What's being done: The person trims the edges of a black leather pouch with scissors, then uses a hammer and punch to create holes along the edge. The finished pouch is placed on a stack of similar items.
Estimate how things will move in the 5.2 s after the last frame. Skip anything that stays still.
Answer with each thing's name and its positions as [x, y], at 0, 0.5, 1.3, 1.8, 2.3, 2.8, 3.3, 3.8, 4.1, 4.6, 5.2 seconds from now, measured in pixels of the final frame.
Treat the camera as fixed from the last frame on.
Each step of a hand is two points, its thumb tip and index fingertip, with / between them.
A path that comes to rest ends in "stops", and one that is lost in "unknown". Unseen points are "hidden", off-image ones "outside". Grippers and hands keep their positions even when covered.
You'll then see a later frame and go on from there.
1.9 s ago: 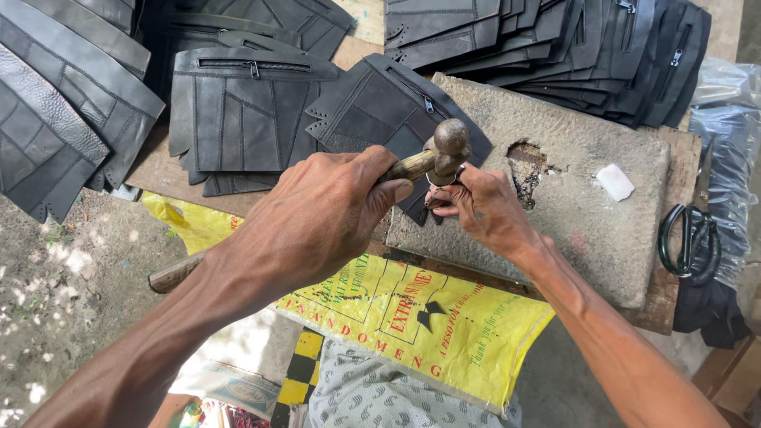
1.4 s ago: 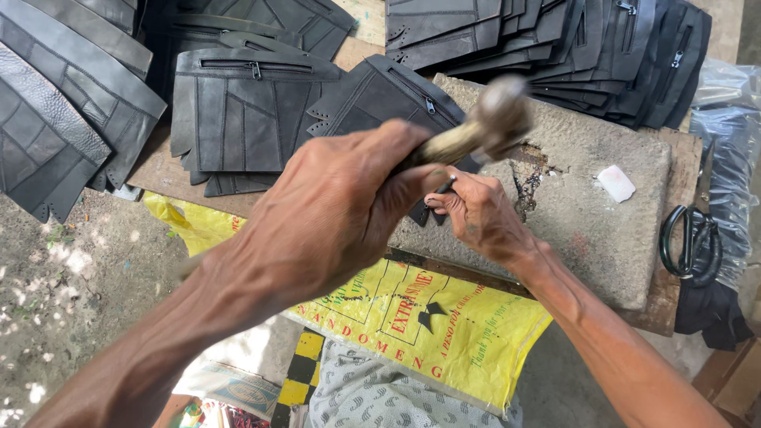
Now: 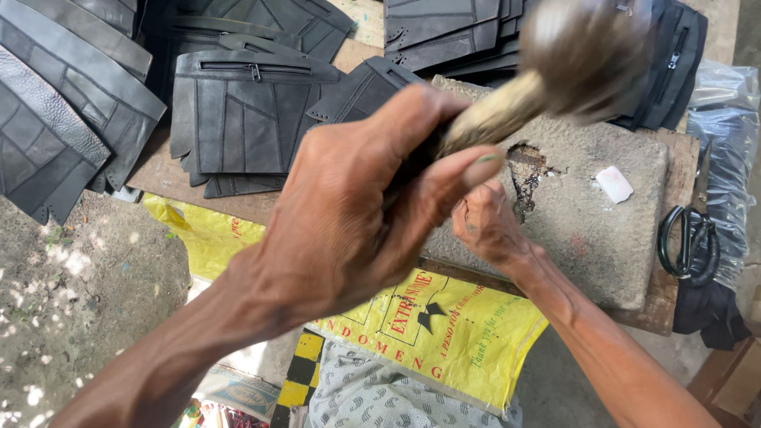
ball-peen hammer with wooden handle: [497, 114] [377, 176] [347, 125] [409, 112] [402, 139] [422, 192] [409, 183] [449, 132] [414, 171] [408, 171] [437, 161]
thin metal hole punch: hidden [467, 189] [443, 199] [436, 200] [436, 201] hidden hidden hidden hidden [437, 193] hidden
black zippered leather pouch panel with grey patch: [369, 93] [369, 93] [399, 136] [378, 126] stops
left hand: [487, 165]/[455, 149] [378, 202]/[357, 202] [363, 144]/[343, 158] [406, 137]/[369, 138] [402, 161]/[363, 169] [430, 202]/[408, 201] [405, 204]/[372, 211] [426, 192]/[422, 169] [405, 197]/[380, 202] [405, 191]/[372, 202] [446, 192]/[421, 191]
right hand: [453, 196]/[452, 205] [466, 181]/[459, 192] [439, 194]/[434, 203] [433, 196]/[424, 201] [434, 196]/[424, 200] [441, 202]/[429, 201] [440, 190]/[429, 194] [441, 195]/[451, 209] [436, 184]/[425, 184] [434, 191]/[427, 186] [434, 194]/[433, 197]

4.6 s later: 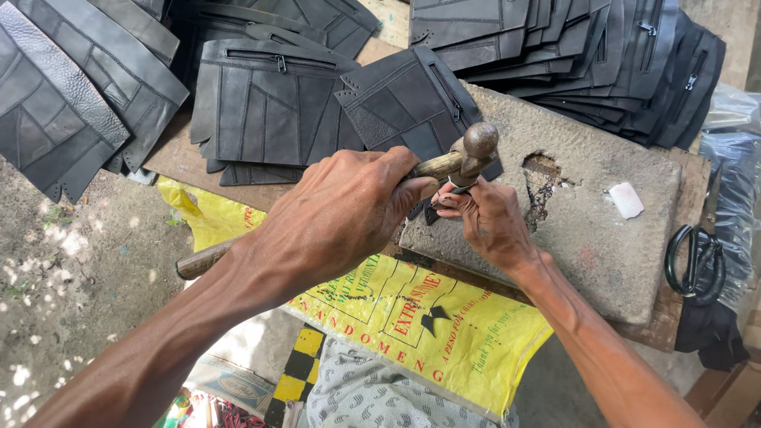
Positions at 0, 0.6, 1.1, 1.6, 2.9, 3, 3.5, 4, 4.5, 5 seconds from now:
ball-peen hammer with wooden handle: [435, 168] [472, 157] [433, 176] [486, 131] [374, 196] [370, 204] [343, 229] [200, 126] [202, 124] outside
thin metal hole punch: [452, 195] hidden hidden hidden [497, 164] [488, 175] [484, 67] [384, 141] [327, 135] [579, 167]
black zippered leather pouch panel with grey patch: [410, 121] [410, 121] [410, 121] [410, 121] [429, 148] [422, 145] outside outside stops
black zippered leather pouch panel: [274, 103] [274, 103] [274, 103] [274, 103] [274, 103] [274, 103] [274, 103] [275, 104] [267, 97] [506, 164]
left hand: [432, 187]/[395, 196] [482, 187]/[450, 187] [428, 193]/[396, 202] [465, 176]/[436, 168] [411, 220]/[384, 211] [406, 220]/[384, 214] [367, 222]/[361, 216] [221, 123]/[189, 102] [229, 127]/[190, 104] [16, 140]/[0, 150]
right hand: [449, 193]/[442, 187] [448, 196]/[446, 199] [453, 185]/[442, 188] [451, 194]/[453, 197] [498, 149]/[493, 163] [496, 161]/[492, 172] [472, 57]/[469, 63] [382, 124]/[378, 124] [318, 125]/[321, 138] [592, 137]/[571, 142]

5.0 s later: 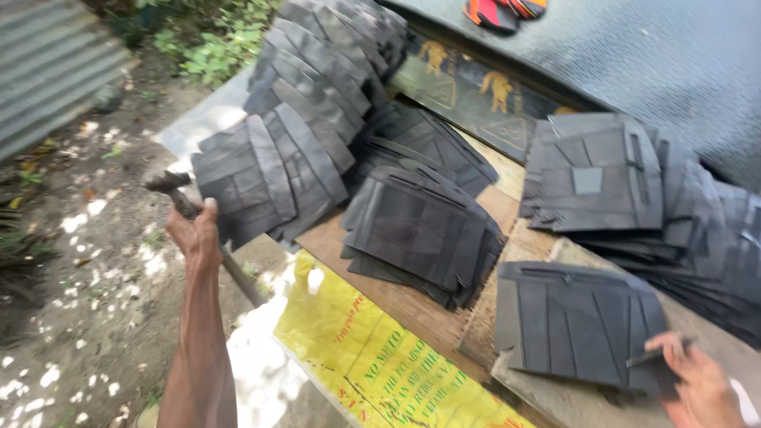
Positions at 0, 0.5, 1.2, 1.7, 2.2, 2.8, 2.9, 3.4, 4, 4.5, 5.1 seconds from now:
ball-peen hammer with wooden handle: [188, 209] [265, 191] [316, 216] [324, 169] [374, 250] [458, 287] [459, 286] [463, 285] [463, 264] [538, 303] [608, 309]
thin metal hole punch: [658, 352] [645, 360] [649, 371] [651, 382] [639, 317] [665, 334] [626, 348] [574, 354] [547, 352] [546, 349] [538, 352]
black zippered leather pouch panel: [583, 327] [575, 322] [577, 333] [578, 344] [561, 316] [561, 303] [564, 300] [572, 290] [587, 292] stops
bunch of black patchwork leather panels: [252, 176] [303, 178] [326, 147] [314, 138] [309, 150] stops
left hand: [212, 203]/[200, 207] [281, 204]/[267, 201] [335, 224]/[323, 219] [323, 187]/[319, 177] [398, 273]/[399, 264] [484, 307]/[468, 298] [483, 305]/[468, 300] [488, 301]/[473, 295] [480, 282]/[465, 277] [547, 321]/[519, 312] [611, 340]/[595, 312]
right hand: [672, 327]/[649, 325] [624, 304]/[589, 304] [625, 333]/[614, 338] [623, 361]/[627, 365] [634, 323]/[635, 328] [667, 326]/[655, 326] [633, 344]/[622, 338] [575, 350]/[561, 349] [545, 348]/[537, 351] [542, 348]/[533, 349] [530, 353]/[535, 354]

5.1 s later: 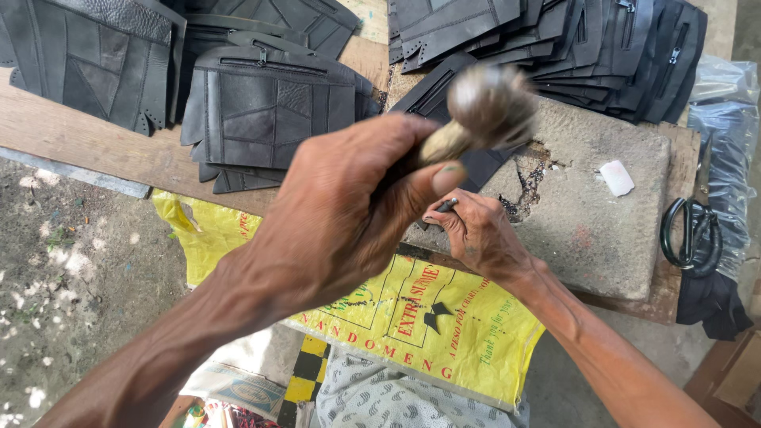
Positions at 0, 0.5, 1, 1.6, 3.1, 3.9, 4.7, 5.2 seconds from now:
ball-peen hammer with wooden handle: [442, 144] [414, 182] [412, 186] [425, 185] [419, 178] [486, 126] [413, 180] [445, 117]
thin metal hole punch: [442, 209] [457, 198] [455, 202] hidden [460, 189] hidden [480, 207] [449, 209]
left hand: [445, 185]/[435, 153] [408, 208]/[379, 212] [410, 209]/[386, 209] [418, 206]/[391, 217] [418, 202]/[388, 209] [458, 181]/[449, 158] [405, 194]/[386, 198] [428, 143]/[415, 151]
right hand: [434, 214]/[440, 213] [451, 198]/[445, 200] [447, 203]/[442, 202] [444, 196]/[442, 193] [454, 185]/[444, 193] [449, 200]/[458, 211] [470, 203]/[462, 204] [447, 202]/[440, 210]

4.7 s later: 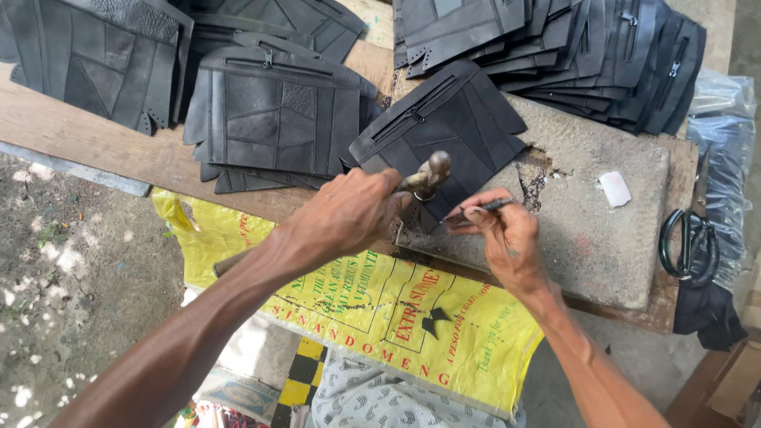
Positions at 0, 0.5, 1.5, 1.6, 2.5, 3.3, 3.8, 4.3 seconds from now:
ball-peen hammer with wooden handle: [413, 183] [446, 121] [484, 159] [440, 200] [482, 149] [424, 186] [425, 186] [465, 156]
thin metal hole punch: [478, 210] [447, 212] hidden hidden hidden hidden hidden hidden
left hand: [404, 197]/[385, 201] [430, 146]/[416, 154] [461, 199]/[451, 175] [425, 218]/[398, 222] [456, 196]/[438, 180] [417, 207]/[389, 210] [417, 208]/[389, 210] [451, 187]/[418, 182]
right hand: [468, 206]/[460, 208] [446, 206]/[438, 213] [451, 219]/[450, 225] [449, 215]/[443, 215] [448, 212]/[445, 215] [444, 203]/[436, 198] [442, 202]/[435, 198] [443, 208]/[450, 220]

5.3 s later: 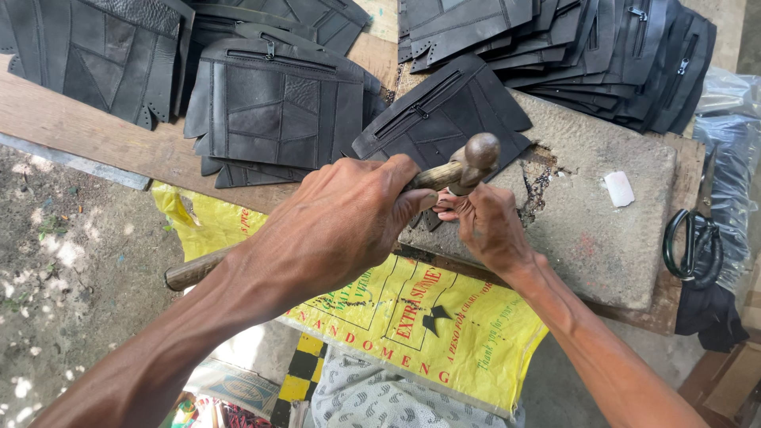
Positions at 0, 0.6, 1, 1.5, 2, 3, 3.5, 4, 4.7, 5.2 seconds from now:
ball-peen hammer with wooden handle: [436, 177] [397, 175] [373, 173] [350, 60] [392, 48] [444, 181] [489, 120] [434, 164] [485, 149] [434, 168]
thin metal hole punch: hidden [475, 189] [474, 194] [523, 192] [452, 197] hidden hidden hidden hidden hidden
black zippered leather pouch panel: [445, 124] [445, 124] [455, 140] [406, 143] [412, 133] [436, 116] stops
left hand: [425, 199]/[397, 201] [395, 204]/[377, 206] [403, 180]/[378, 177] [339, 101]/[339, 82] [369, 72]/[373, 55] [431, 207]/[409, 205] [468, 191]/[444, 180] [428, 189]/[390, 203] [482, 176]/[455, 179] [430, 187]/[398, 198]
right hand: [449, 195]/[441, 195] [472, 182]/[467, 190] [472, 187]/[463, 196] [524, 188]/[512, 189] [450, 195]/[443, 203] [443, 202]/[444, 208] [444, 209]/[444, 207] [450, 190]/[438, 189] [449, 202]/[447, 206] [447, 188]/[439, 187]

